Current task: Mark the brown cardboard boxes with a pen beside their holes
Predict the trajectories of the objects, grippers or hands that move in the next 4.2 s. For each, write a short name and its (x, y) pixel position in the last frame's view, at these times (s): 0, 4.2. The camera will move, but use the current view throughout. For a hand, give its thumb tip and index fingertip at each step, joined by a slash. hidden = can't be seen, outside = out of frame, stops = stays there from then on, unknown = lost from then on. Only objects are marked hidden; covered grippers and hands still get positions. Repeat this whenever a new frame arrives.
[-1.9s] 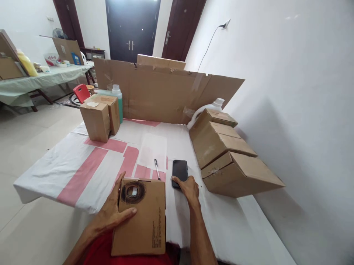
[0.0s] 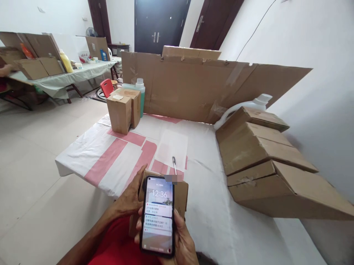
flat brown cardboard box with black text: (160, 210) (281, 203)
narrow brown cardboard box: (119, 113) (146, 152)
black smartphone: (158, 215) (201, 192)
left hand: (155, 200)/(146, 165) (154, 187)/(151, 158)
right hand: (172, 206)/(149, 203) (175, 158)/(162, 156)

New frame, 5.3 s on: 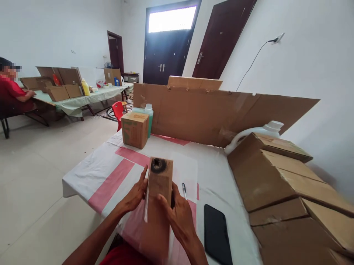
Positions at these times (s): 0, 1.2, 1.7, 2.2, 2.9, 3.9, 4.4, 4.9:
narrow brown cardboard box: (158, 206) (164, 242) (165, 240) (165, 235) (164, 240) hidden hidden (154, 246)
black smartphone: (217, 233) (217, 233) (217, 233) (217, 233) (215, 229) (174, 227) (177, 230) (205, 241)
ballpoint pen: (185, 191) (242, 216) (222, 215) (183, 196) (183, 206) stops
left hand: (147, 180)/(151, 170) (174, 224)/(168, 184) (175, 226)/(170, 185) (171, 217)/(167, 183) (171, 218)/(166, 184) unknown
right hand: (158, 195)/(164, 183) (211, 209)/(209, 209) (192, 208)/(190, 207) (184, 210)/(184, 212) (206, 223)/(218, 228) (190, 207)/(159, 206) (195, 210)/(165, 205) (217, 229)/(178, 220)

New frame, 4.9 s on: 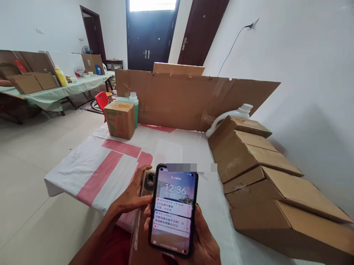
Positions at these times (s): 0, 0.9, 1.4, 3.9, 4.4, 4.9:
narrow brown cardboard box: (142, 225) (144, 210) (139, 219) hidden hidden hidden
cardboard box with green print: (120, 120) (120, 120) (120, 120) (120, 120) (132, 157) (134, 166)
black smartphone: (174, 210) (187, 192) stops
left hand: (156, 196)/(152, 168) (140, 173)/(141, 163) (125, 212)/(136, 200) (115, 131)/(113, 128) (155, 203)/(154, 179) (137, 168)/(139, 146)
right hand: (193, 200)/(160, 199) (194, 187)/(191, 191) (142, 240)/(157, 201) (129, 131)/(133, 129) unknown

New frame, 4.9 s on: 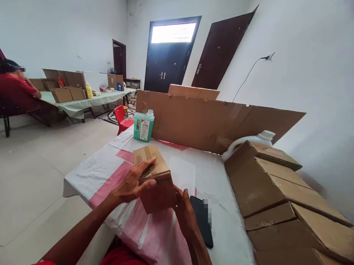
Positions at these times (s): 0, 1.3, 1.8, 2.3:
cardboard box with green print: (155, 178) (145, 219) (163, 243) (159, 245)
left hand: (156, 181)/(158, 160) (137, 182)/(135, 160) (151, 201)/(153, 189) (159, 222)/(158, 189)
right hand: (187, 189)/(170, 184) (172, 212)/(159, 203) unknown

